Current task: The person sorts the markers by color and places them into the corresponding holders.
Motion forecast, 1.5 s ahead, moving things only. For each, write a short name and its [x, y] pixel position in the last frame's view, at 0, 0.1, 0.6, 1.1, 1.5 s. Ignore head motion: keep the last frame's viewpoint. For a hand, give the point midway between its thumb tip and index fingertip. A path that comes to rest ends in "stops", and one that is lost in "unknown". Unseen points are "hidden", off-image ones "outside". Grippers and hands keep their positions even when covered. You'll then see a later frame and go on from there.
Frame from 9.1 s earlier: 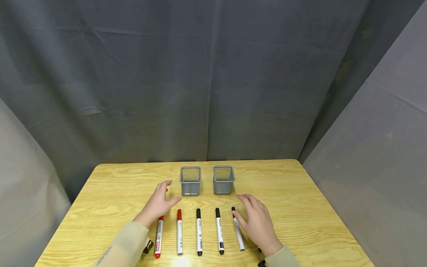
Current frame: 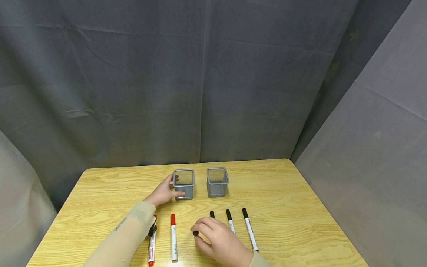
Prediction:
white marker with black cap: [195, 233] [196, 232] [198, 227] [201, 223] [204, 217]
right hand: [199, 232] [200, 230] [205, 224] [208, 219] [213, 211]

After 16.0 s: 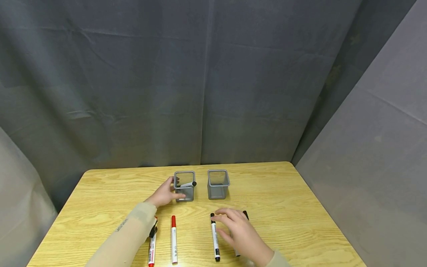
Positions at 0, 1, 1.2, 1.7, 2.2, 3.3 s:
right hand: [220, 223] [221, 245] [221, 248] [220, 254] stops

